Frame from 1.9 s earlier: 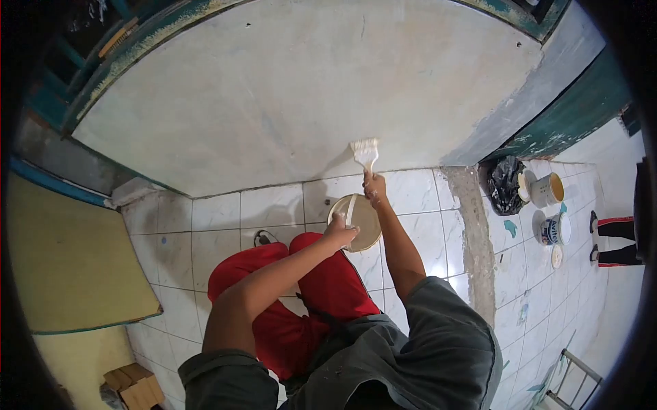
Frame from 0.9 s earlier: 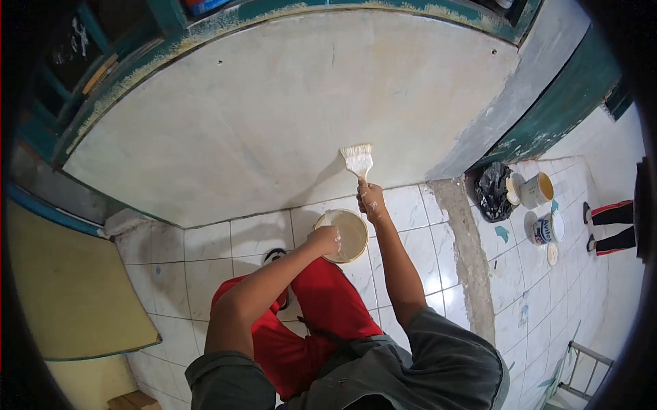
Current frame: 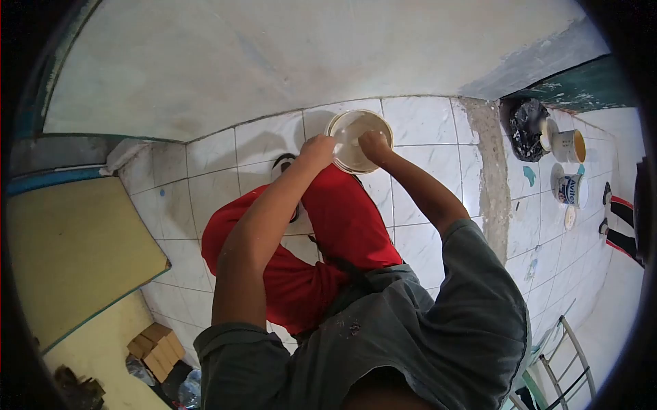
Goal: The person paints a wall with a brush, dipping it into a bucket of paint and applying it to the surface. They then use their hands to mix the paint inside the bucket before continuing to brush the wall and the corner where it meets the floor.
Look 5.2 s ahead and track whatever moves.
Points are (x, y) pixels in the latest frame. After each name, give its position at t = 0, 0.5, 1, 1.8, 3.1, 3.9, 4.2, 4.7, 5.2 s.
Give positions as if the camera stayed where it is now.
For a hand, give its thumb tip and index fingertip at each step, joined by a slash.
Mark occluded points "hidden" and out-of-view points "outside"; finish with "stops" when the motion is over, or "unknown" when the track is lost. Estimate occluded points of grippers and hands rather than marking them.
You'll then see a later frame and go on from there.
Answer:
wide white paintbrush: (356, 142) hidden hidden (392, 139) (420, 23) outside (424, 55) outside (458, 51)
cream paint bucket with handle: (359, 141) (360, 141) (359, 141) (362, 141) (366, 140) (379, 137) (385, 137) (391, 133) (392, 135)
left hand: (334, 157)/(328, 149) (333, 155)/(328, 150) (329, 157)/(326, 152) (346, 156)/(335, 149) (369, 139)/(362, 142) (375, 146)/(369, 147) (385, 150)/(378, 149) (397, 140)/(388, 139) (399, 146)/(391, 144)
right hand: (364, 145)/(365, 146) (366, 139)/(368, 138) (361, 138)/(361, 139) (408, 169)/(407, 170) (426, 51)/(420, 70) (452, 16)/(445, 38) (427, 65)/(424, 83) (496, 10)/(489, 33) (464, 61)/(462, 79)

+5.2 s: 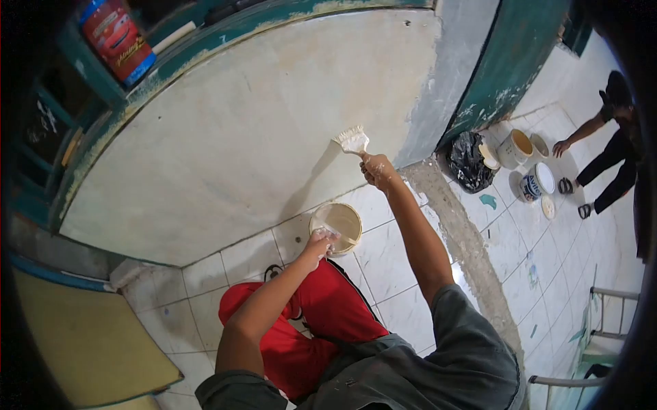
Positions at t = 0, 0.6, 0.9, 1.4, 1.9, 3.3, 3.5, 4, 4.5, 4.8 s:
wide white paintbrush: (354, 142) (378, 97) (349, 182) (333, 241) (329, 235) (330, 225) (324, 226) (327, 227) (325, 229) (321, 236)
cream paint bucket with handle: (336, 229) (331, 233) (329, 230) (324, 233) stops
left hand: (339, 236)/(334, 237) (332, 232)/(328, 229) (328, 223)/(320, 226) (317, 238)/(305, 231) (246, 192)/(260, 194) (295, 248)/(297, 245) stops
right hand: (362, 148)/(364, 163) (384, 113)/(387, 131) (363, 189)/(373, 202) (342, 235)/(343, 235) (337, 237)/(337, 239) (333, 226)/(334, 228) (329, 225)/(331, 227) (332, 230)/(334, 231) (330, 241)/(330, 242) (323, 242)/(323, 242)

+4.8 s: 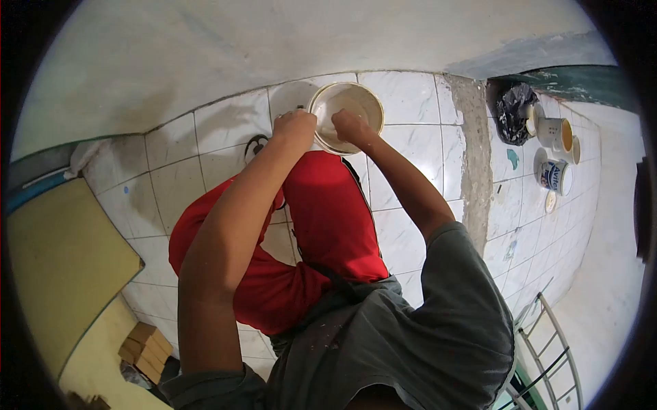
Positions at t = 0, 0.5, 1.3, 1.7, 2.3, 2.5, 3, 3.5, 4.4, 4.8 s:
wide white paintbrush: (339, 117) (324, 130) (423, 112) (451, 68) (427, 42) (403, 42) (412, 56) (415, 53) (420, 26) outside
cream paint bucket with handle: (346, 118) (347, 117) (354, 112) (363, 106) (339, 110) (324, 115) (322, 116) (319, 113) stops
left hand: (305, 130)/(308, 127) (301, 133)/(306, 127) (356, 98)/(350, 79) (380, 101)/(371, 77) (343, 110)/(343, 105) (333, 108)/(333, 104) (324, 111)/(321, 106) (320, 106)/(320, 103) (330, 99)/(331, 88) (329, 95)/(328, 89)
right hand: (339, 125)/(339, 124) (337, 128)/(336, 126) (426, 156)/(424, 149) (449, 96)/(446, 99) (432, 70)/(421, 74) (408, 62)/(401, 68) (418, 71)/(412, 77) (421, 70)/(415, 78) (421, 58)/(412, 65) (414, 35)/(402, 42)

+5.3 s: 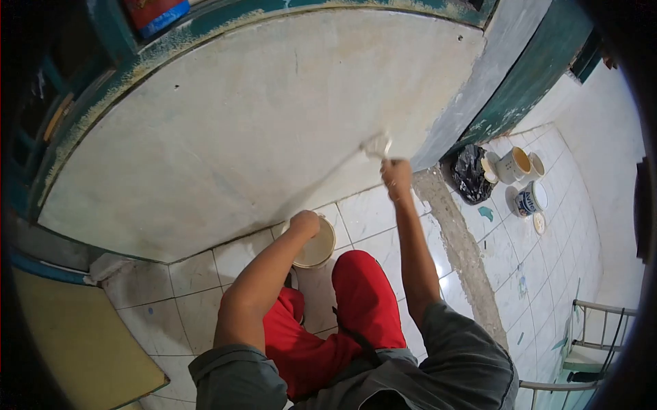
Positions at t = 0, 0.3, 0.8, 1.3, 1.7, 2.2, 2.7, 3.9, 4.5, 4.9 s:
wide white paintbrush: (379, 147) (400, 131) (394, 114) (404, 170) (501, 199) (488, 234) (462, 206) (420, 222) (440, 224) (434, 234)
cream paint bucket with handle: (309, 240) (310, 240) (331, 236) (376, 224) (412, 210) (436, 212) (427, 215) (436, 226) (435, 233) (447, 229)
left hand: (309, 234)/(309, 226) (310, 234)/(311, 226) (332, 233)/(333, 223) (377, 218)/(375, 208) (421, 200)/(420, 195) (456, 206)/(454, 204) (433, 186)/(424, 190) (433, 207)/(429, 203) (436, 213)/(431, 210) (453, 215)/(448, 210)
right hand: (385, 160)/(386, 170) (405, 158)/(399, 159) (408, 136)/(402, 141) (411, 173)/(409, 180) (510, 215)/(503, 220) (497, 249)/(493, 260) (470, 224)/(468, 225) (422, 232)/(424, 230) (438, 236)/(438, 236) (439, 243)/(437, 243)

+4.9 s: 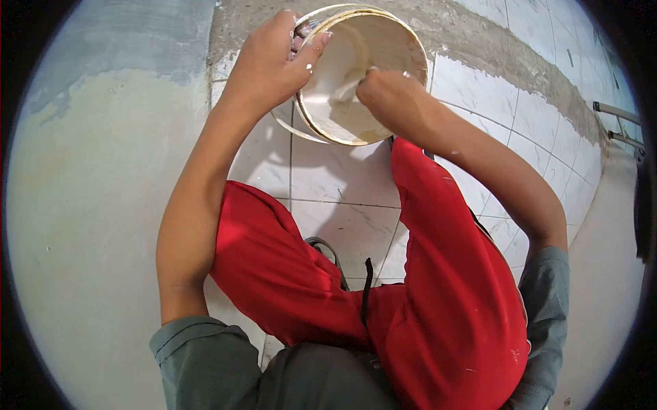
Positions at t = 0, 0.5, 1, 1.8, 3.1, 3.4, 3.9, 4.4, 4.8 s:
wide white paintbrush: (347, 92) (357, 73) (361, 68) (356, 46) hidden (329, 82) (341, 91) (353, 99) (346, 102)
cream paint bucket with handle: (360, 77) (373, 84) (372, 82) (369, 83) (368, 102) (367, 104) (367, 110) (366, 114) (374, 111)
left hand: (329, 39)/(303, 38) (348, 38)/(332, 30) (345, 48)/(316, 41) (341, 44)/(316, 38) (333, 51)/(325, 38) (334, 52)/(325, 41) (349, 56)/(334, 44) (364, 58)/(336, 42) (372, 58)/(343, 43)
right hand: (376, 97)/(372, 97) (377, 94)/(375, 92) (372, 96)/(369, 96) (366, 78)/(363, 76) (346, 84)/(350, 80) (348, 103)/(347, 102) (380, 96)/(384, 96) (378, 100)/(384, 101) (371, 107)/(372, 108)

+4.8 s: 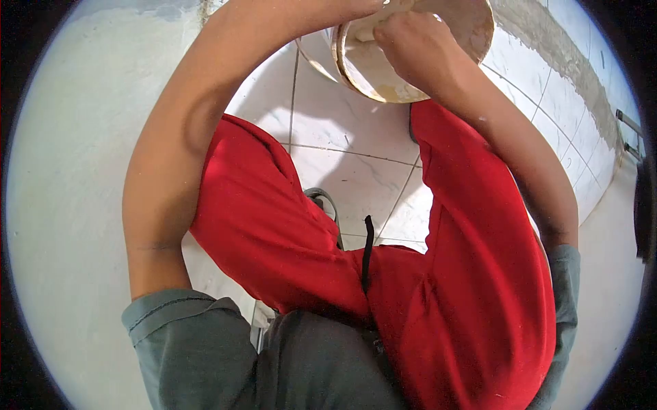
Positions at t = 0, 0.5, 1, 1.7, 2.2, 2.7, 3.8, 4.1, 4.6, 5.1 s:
wide white paintbrush: (365, 34) (413, 27) outside hidden outside hidden (181, 10) (123, 20) (170, 5) hidden
cream paint bucket with handle: (411, 39) (388, 0) outside (284, 12) (255, 56) (237, 142) (233, 144) (234, 144) (233, 143) (240, 139)
left hand: outside outside outside (212, 18)/(212, 30) (196, 93)/(209, 101) (209, 185)/(220, 194) (174, 166)/(197, 165) (178, 177)/(202, 167) (176, 175)/(202, 165) (177, 172)/(201, 158)
right hand: (397, 42)/(397, 44) (490, 74)/(482, 46) (494, 74)/(481, 42) outside outside unknown

